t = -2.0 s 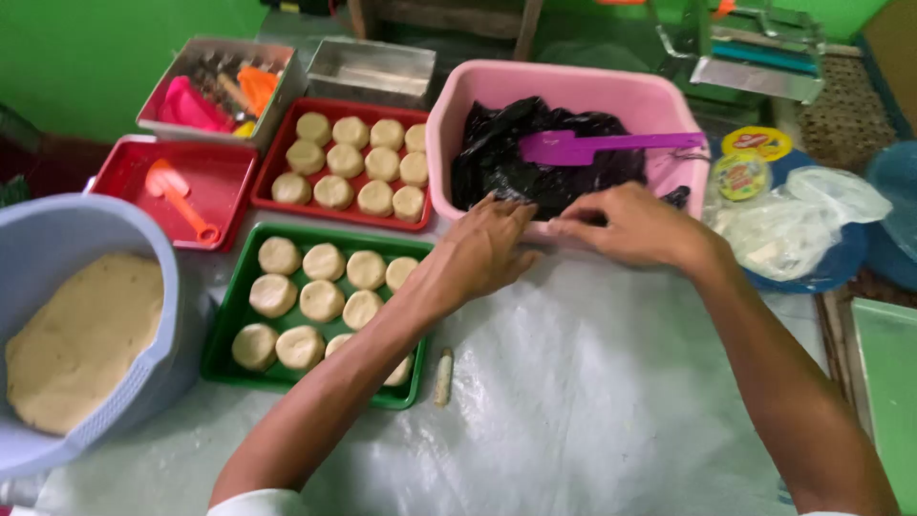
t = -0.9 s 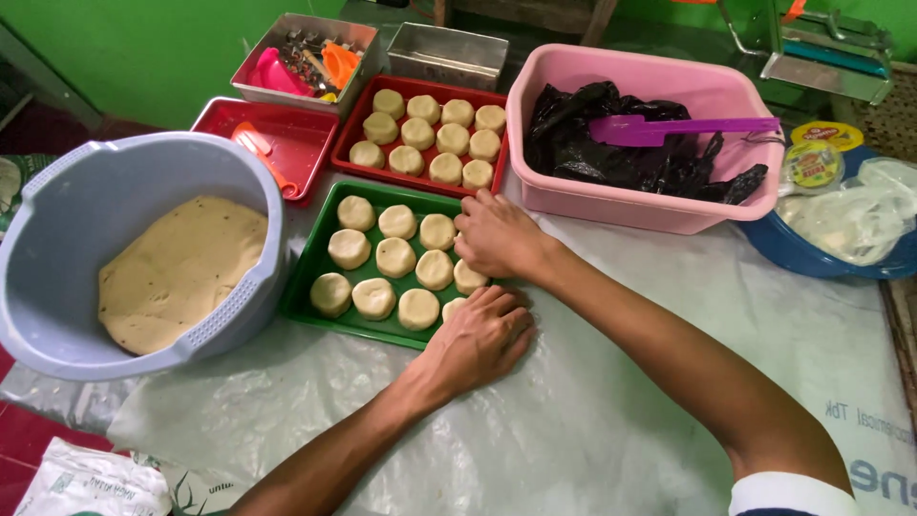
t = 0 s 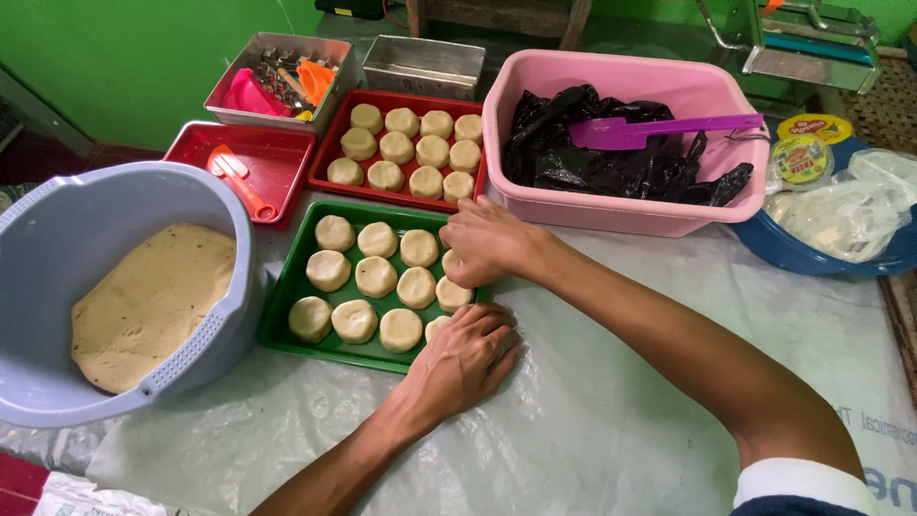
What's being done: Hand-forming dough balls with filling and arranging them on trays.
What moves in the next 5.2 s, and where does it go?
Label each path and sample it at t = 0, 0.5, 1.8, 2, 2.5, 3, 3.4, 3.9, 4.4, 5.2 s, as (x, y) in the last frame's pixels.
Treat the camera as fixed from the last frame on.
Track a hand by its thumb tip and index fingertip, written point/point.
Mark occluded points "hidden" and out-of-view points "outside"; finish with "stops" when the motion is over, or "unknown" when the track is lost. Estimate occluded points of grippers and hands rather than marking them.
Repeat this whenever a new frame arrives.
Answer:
round dough ball: (454, 262) (458, 254) (634, 348) (635, 351) (628, 346) (627, 349) (602, 336) (599, 354) stops
left hand: (515, 349)/(508, 342) (517, 351)/(509, 345) (655, 364)/(639, 355) (655, 363)/(645, 343) (635, 364)/(620, 345) (641, 364)/(631, 345) (626, 352)/(607, 334) (641, 384)/(619, 362) (638, 384)/(625, 360) (657, 394)/(628, 356)
right hand: (452, 269)/(464, 254) (462, 261)/(460, 242) (597, 366)/(600, 321) (592, 352)/(608, 327) (599, 346)/(610, 328) (584, 359)/(602, 328) (601, 351)/(602, 319) (598, 356)/(587, 337) (585, 363)/(576, 344) (592, 366)/(572, 345)

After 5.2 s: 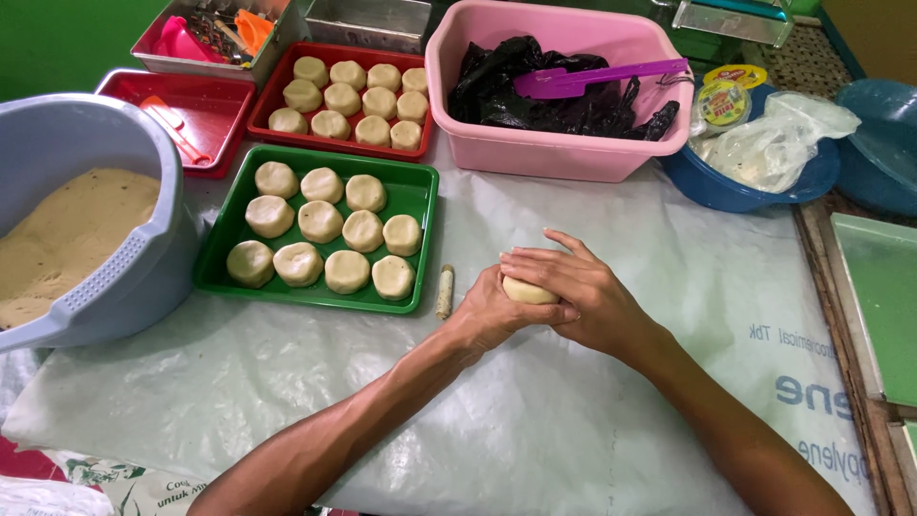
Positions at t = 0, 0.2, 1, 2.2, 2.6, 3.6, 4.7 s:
round dough ball: (529, 287) (527, 284) (552, 288) (469, 220) (499, 250) (567, 298) (561, 292)
small white tube cutter: (444, 291) (444, 291) (444, 291) (441, 303) (547, 286) (606, 241) (574, 272)
left hand: (585, 315)/(562, 288) (576, 314)/(559, 279) (563, 291)/(524, 242) (488, 232)/(467, 195) (531, 269)/(511, 231) (582, 320)/(591, 266) (573, 320)/(563, 276)
right hand: (527, 294)/(505, 269) (518, 303)/(509, 254) (523, 306)/(520, 271) (432, 324)/(454, 288) (542, 314)/(539, 260) (599, 254)/(605, 207) (576, 278)/(571, 250)

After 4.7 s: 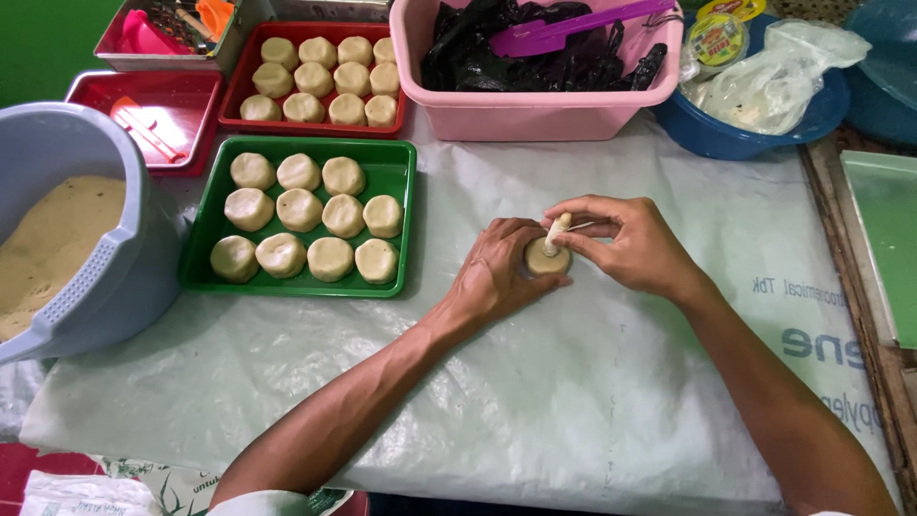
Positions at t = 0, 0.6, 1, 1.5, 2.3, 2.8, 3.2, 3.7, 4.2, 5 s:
small white tube cutter: (556, 234) (551, 246) (553, 248) (555, 251) (555, 252) (553, 248) (554, 256) (554, 254) (557, 248) (588, 222)
right hand: (558, 240)/(550, 211) (555, 247)/(540, 235) (561, 249)/(549, 243) (563, 251)/(552, 245) (558, 255)/(549, 247) (556, 253)/(563, 246) (565, 262)/(556, 261) (554, 261)/(564, 256) (553, 256)/(570, 249) (607, 222)/(606, 210)

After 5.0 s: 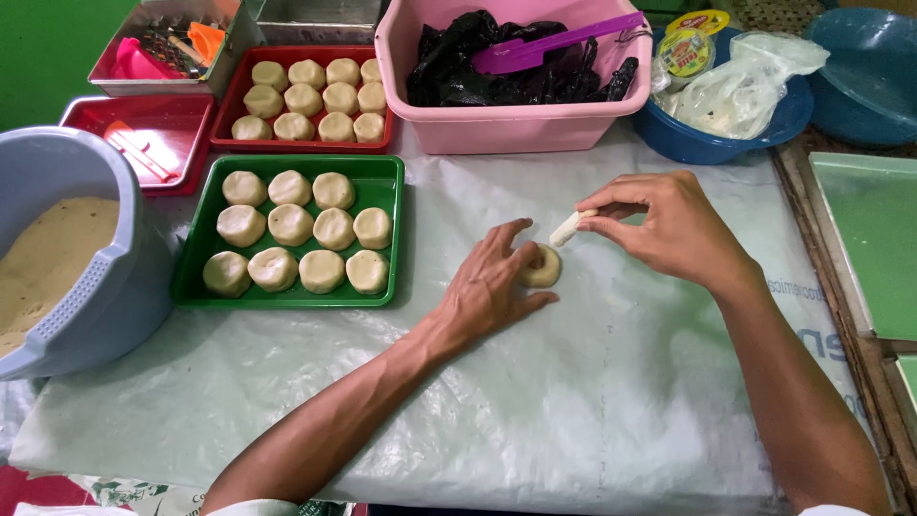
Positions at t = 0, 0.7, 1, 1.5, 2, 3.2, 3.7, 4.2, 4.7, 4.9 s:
small white tube cutter: (570, 226) (563, 237) (539, 251) (526, 237) (519, 235) (516, 239) stops
left hand: (552, 301)/(536, 261) (552, 269)/(524, 234) (548, 264)/(541, 250) (536, 249)/(529, 238) (529, 246)/(521, 237) (527, 247)/(520, 239) (528, 250)/(522, 243) stops
right hand: (589, 226)/(587, 215) (584, 232)/(578, 223) (567, 246)/(559, 236) (556, 221)/(541, 216) (572, 214)/(572, 207) (606, 227)/(566, 212) (575, 210)/(564, 202) (587, 218)/(585, 205) (577, 230)/(560, 223) (576, 229)/(557, 221)

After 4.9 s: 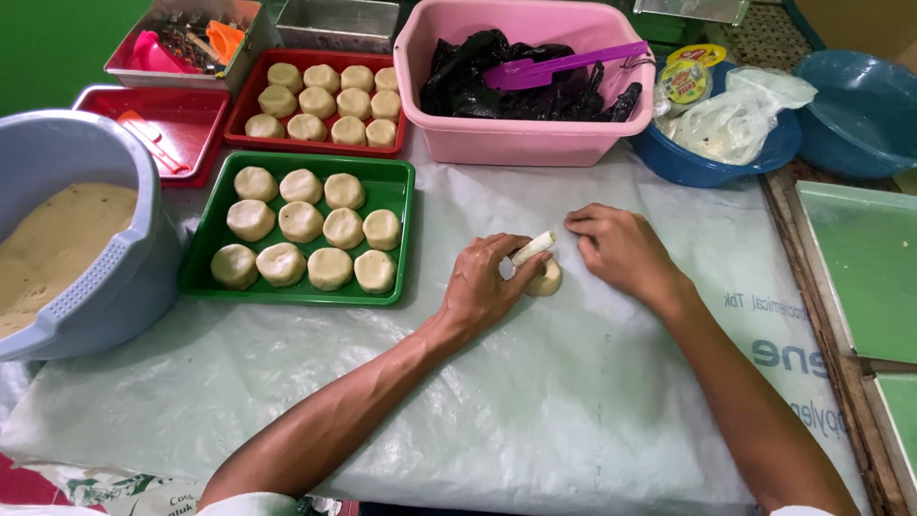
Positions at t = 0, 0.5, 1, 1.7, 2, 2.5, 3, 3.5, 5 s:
small white tube cutter: (532, 248) (533, 251) (525, 229) (553, 254) (548, 262) (544, 264) (544, 265) (546, 267) (577, 240)
left hand: (543, 258)/(537, 250) (543, 260)/(535, 254) (533, 242)/(531, 231) (547, 298)/(530, 239) (548, 301)/(535, 255) (549, 303)/(535, 256) (548, 304)/(535, 255) (545, 304)/(536, 254) (547, 302)/(539, 272)
right hand: (585, 238)/(566, 230) (579, 224)/(574, 218) (570, 240)/(556, 211) (563, 256)/(554, 236) (557, 264)/(544, 249) (546, 271)/(554, 259) (546, 273)/(551, 264) (554, 277)/(543, 269) (572, 226)/(594, 232)

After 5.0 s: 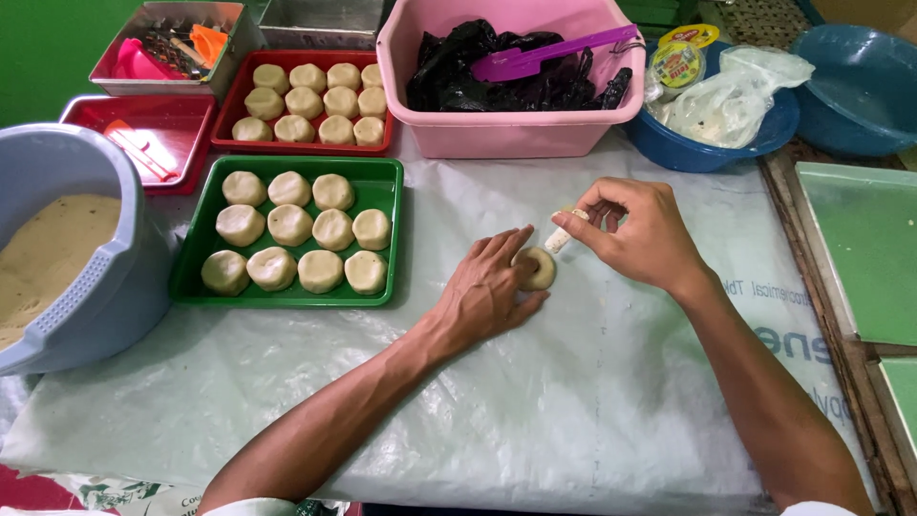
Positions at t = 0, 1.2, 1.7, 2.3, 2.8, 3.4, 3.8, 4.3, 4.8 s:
small white tube cutter: (565, 232) (565, 230) (566, 230) (559, 230) (537, 254) (532, 260) (536, 259) (569, 300) (565, 293)
left hand: (540, 296)/(531, 266) (544, 298)/(533, 269) (545, 295)/(532, 268) (535, 297)/(527, 268) (525, 305)/(519, 246) (531, 301)/(523, 249) (532, 301)/(523, 249) (534, 303)/(525, 273) (516, 258)/(513, 247)
right hand: (558, 219)/(581, 223) (562, 219)/(580, 222) (563, 220)/(581, 222) (564, 229)/(564, 221) (545, 257)/(538, 241) (528, 268)/(542, 255) (529, 269)/(545, 257) (569, 298)/(572, 291) (566, 258)/(563, 254)

